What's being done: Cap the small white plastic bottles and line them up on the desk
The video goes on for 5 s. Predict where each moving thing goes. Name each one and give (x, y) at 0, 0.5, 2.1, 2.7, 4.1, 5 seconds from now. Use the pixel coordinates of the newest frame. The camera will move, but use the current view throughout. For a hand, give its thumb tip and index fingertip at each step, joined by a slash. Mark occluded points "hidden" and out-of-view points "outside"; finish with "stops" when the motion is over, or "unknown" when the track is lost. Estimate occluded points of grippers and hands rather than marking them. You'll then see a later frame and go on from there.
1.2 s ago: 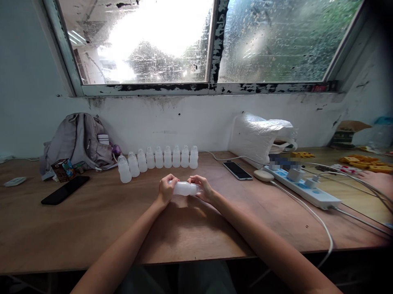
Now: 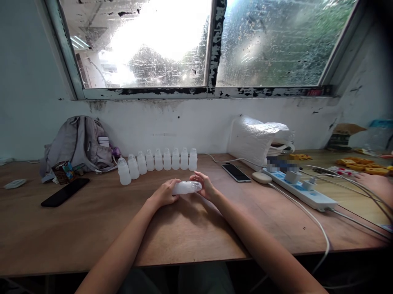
small white plastic bottle: (187, 188) (176, 179) (206, 163) (202, 159) stops
left hand: (178, 195)/(182, 183) (185, 193)/(173, 182) (186, 195)/(179, 186) stops

